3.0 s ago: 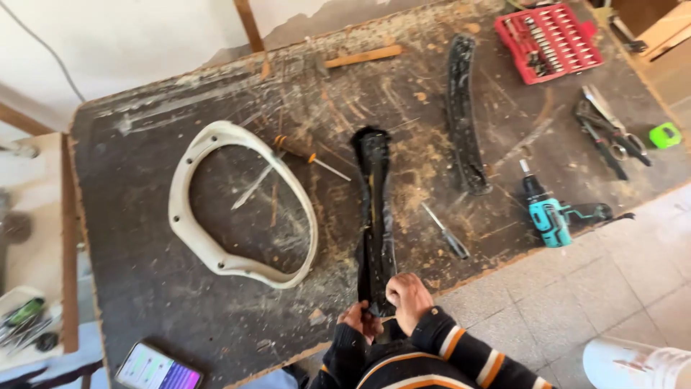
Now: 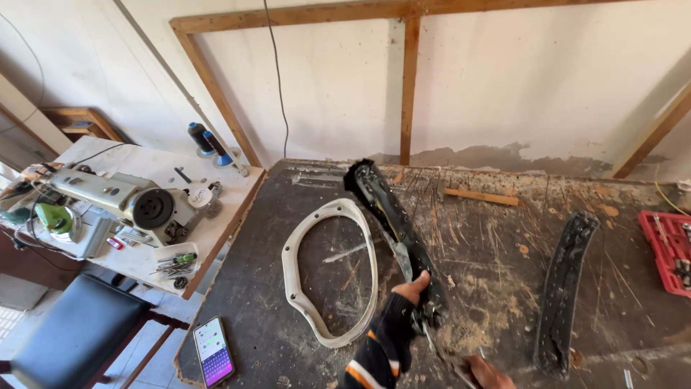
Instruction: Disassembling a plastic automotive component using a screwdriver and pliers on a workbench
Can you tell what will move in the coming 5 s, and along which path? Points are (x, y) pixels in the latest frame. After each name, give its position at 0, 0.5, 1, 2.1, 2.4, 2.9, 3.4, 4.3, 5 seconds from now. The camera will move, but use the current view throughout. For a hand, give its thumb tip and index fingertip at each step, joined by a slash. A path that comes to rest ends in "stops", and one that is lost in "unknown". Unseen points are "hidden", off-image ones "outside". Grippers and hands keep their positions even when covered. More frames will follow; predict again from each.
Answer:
black curved padded armrest with exposed yellow foam: (396, 240) (380, 215) (391, 212) (375, 215) (379, 212) (382, 217) (349, 214) (417, 249) (438, 277)
torn black vinyl cover: (387, 227) (358, 176) (370, 158) (359, 170) (365, 168) (371, 174) (326, 196) (413, 210) (433, 239)
groove-joint pliers with red and black handles: (451, 362) (459, 361) (472, 358) (457, 347) (458, 343) (447, 343) (453, 340) (501, 379) hidden
left hand: (430, 274)/(420, 291) (404, 254)/(396, 259) (406, 260)/(403, 278) (393, 263)/(390, 263) (393, 259)/(391, 263) (398, 267)/(395, 267) (382, 266)/(384, 263) (416, 290)/(410, 301) (426, 317)/(419, 323)

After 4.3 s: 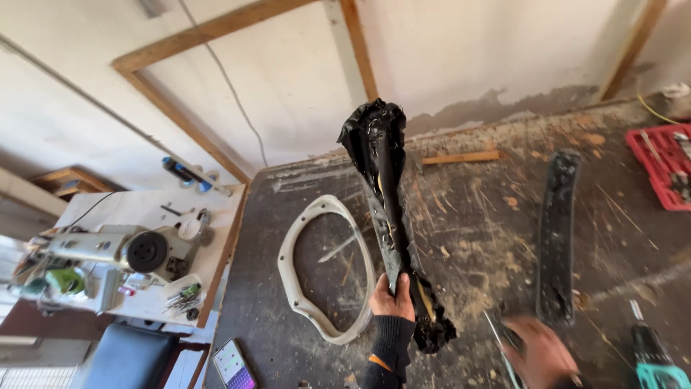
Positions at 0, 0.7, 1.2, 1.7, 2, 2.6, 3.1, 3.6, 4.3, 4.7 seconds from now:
black curved padded armrest with exposed yellow foam: (395, 232) (421, 256) (428, 273) (427, 275) (439, 272) (438, 281) (430, 280) (434, 294) (424, 289) (433, 282)
torn black vinyl cover: (382, 194) (407, 219) (415, 257) (410, 252) (429, 257) (424, 271) (449, 292) (467, 273) (454, 340) (424, 346)
groove-joint pliers with red and black handles: (510, 337) hidden hidden (508, 358) stops
left hand: (402, 274)/(400, 285) (419, 298)/(415, 304) (427, 282)/(415, 271) (419, 265)/(418, 290) (430, 273)/(414, 289) (421, 289)/(417, 304) (417, 289)/(411, 307) (419, 307)/(428, 321) (427, 321)/(425, 311) (416, 306)/(418, 313)
right hand: (502, 344)/(502, 321) (442, 291)/(461, 301) (442, 292)/(454, 307) (440, 317)/(467, 334) (440, 306)/(465, 319) (442, 303)/(461, 324) (455, 285)/(463, 265) (488, 228)/(486, 235) (411, 304)/(421, 279) (409, 294)/(434, 282)

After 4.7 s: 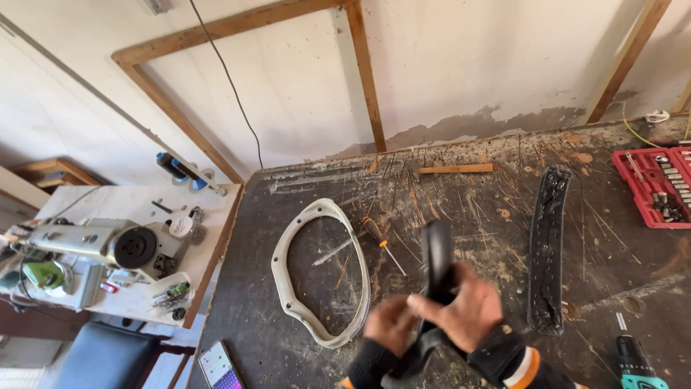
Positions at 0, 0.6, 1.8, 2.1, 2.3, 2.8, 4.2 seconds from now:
black curved padded armrest with exposed yellow foam: (435, 286) (459, 289) (512, 308) (516, 310) (504, 332) (479, 349) (407, 316)
torn black vinyl cover: (421, 351) (429, 317) (392, 372) outside outside outside hidden
left hand: (413, 312)/(414, 319) (487, 342)/(467, 323) outside/(358, 368) outside/(401, 383) outside outside (385, 316)/(437, 321)
right hand: (412, 297)/(435, 287) (462, 277)/(471, 280) (537, 238)/(533, 211) (521, 250)/(522, 225) (498, 259)/(493, 267) (463, 313)/(507, 273) (468, 383)/(464, 371)

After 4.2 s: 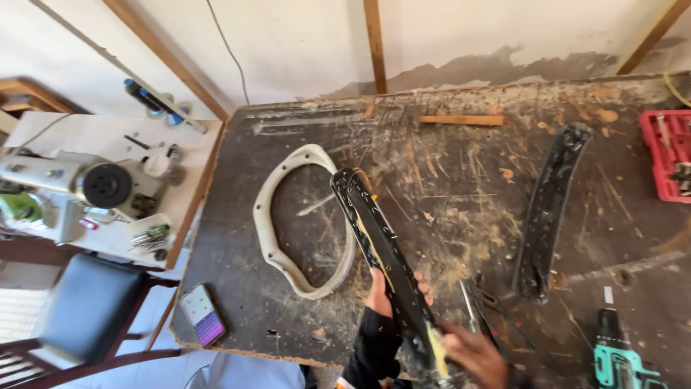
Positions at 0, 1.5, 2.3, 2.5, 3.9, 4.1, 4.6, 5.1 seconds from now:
black curved padded armrest with exposed yellow foam: (391, 272) (391, 223) (402, 230) (406, 230) (417, 250) (421, 253) (417, 258) (426, 261)
groove-joint pliers with red and black handles: (502, 324) (430, 300) (485, 283) (494, 315) (503, 311) (493, 296) (524, 313) (489, 271)
left hand: (368, 271)/(421, 278) (367, 251)/(358, 270) (372, 255)/(375, 250) (381, 268)/(374, 254) (417, 293)/(427, 278) (419, 300)/(425, 281) (414, 306)/(428, 288) (422, 313)/(433, 299)
right hand: (445, 338)/(443, 325) (455, 322)/(423, 309) (469, 305)/(457, 286) (510, 324)/(485, 310) (515, 317)/(475, 302) (500, 317)/(469, 298) (522, 320)/(490, 284) (477, 290)/(462, 288)

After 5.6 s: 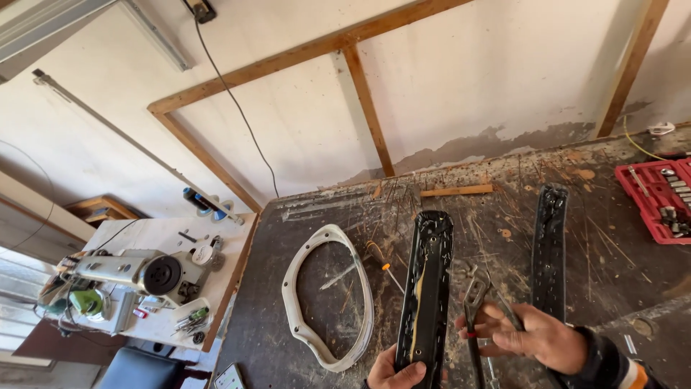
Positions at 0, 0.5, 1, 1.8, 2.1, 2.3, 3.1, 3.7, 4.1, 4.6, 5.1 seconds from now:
black curved padded armrest with exposed yellow foam: (425, 311) (425, 310) (432, 312) (430, 312) (433, 312) (420, 306) (436, 316) (446, 323) (431, 316) (387, 301) (393, 295)
groove-joint pliers with red and black handles: (482, 311) (481, 308) (481, 305) (479, 303) (483, 294) (495, 297) (486, 319) (481, 318) (510, 331) (500, 354) (476, 348)
left hand: (424, 359)/(433, 347) (422, 365)/(436, 351) (428, 365)/(437, 353) (428, 363)/(437, 351) (429, 363)/(439, 351) (423, 354)/(433, 351) (418, 359)/(415, 338) (424, 368)/(431, 361) (429, 354)/(444, 352) (403, 319)/(409, 307) (413, 317)/(416, 307)
right hand: (495, 330)/(468, 319) (486, 307)/(477, 308) (491, 324)/(488, 320) (487, 319)/(457, 309) (484, 312)/(478, 313) (486, 310)/(479, 314) (490, 345)/(504, 348) (483, 335)/(482, 329) (496, 348)/(515, 351) outside/(499, 365) (515, 380)/(486, 367)

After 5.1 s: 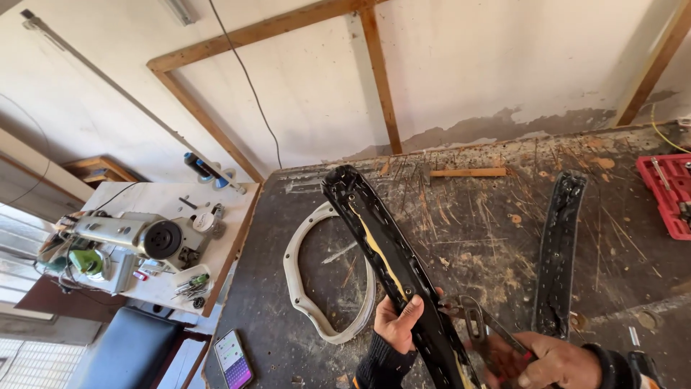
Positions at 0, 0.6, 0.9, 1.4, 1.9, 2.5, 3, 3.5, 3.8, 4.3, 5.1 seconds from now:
black curved padded armrest with exposed yellow foam: (399, 277) (399, 274) (417, 274) (355, 281) (281, 307) (305, 309) (286, 310) (317, 331) (372, 367) outside outside
groove-joint pliers with red and black handles: (488, 337) (488, 355) (484, 351) (522, 325) (501, 350) (476, 322) (501, 350) (549, 372) stops
gray-handled flat screwdriver: (492, 359) (492, 359) (492, 359) (492, 359) (492, 359) (492, 359) (492, 359) (492, 359) (496, 352) (467, 352) outside
left hand: (419, 299)/(423, 290) (415, 289)/(422, 288) (431, 295)/(441, 296) (373, 280)/(371, 272) (335, 289)/(332, 272) (335, 295)/(341, 272) (309, 295)/(307, 282) (340, 316)/(349, 314) (377, 357)/(380, 369) outside outside/(431, 373)
right hand: (520, 368)/(490, 353) (514, 378)/(490, 364) (511, 377)/(484, 372) (525, 353)/(512, 338) (510, 384)/(482, 371) (469, 347)/(446, 342) (488, 356)/(496, 342) (515, 388)/(520, 362) outside/(493, 376) outside outside

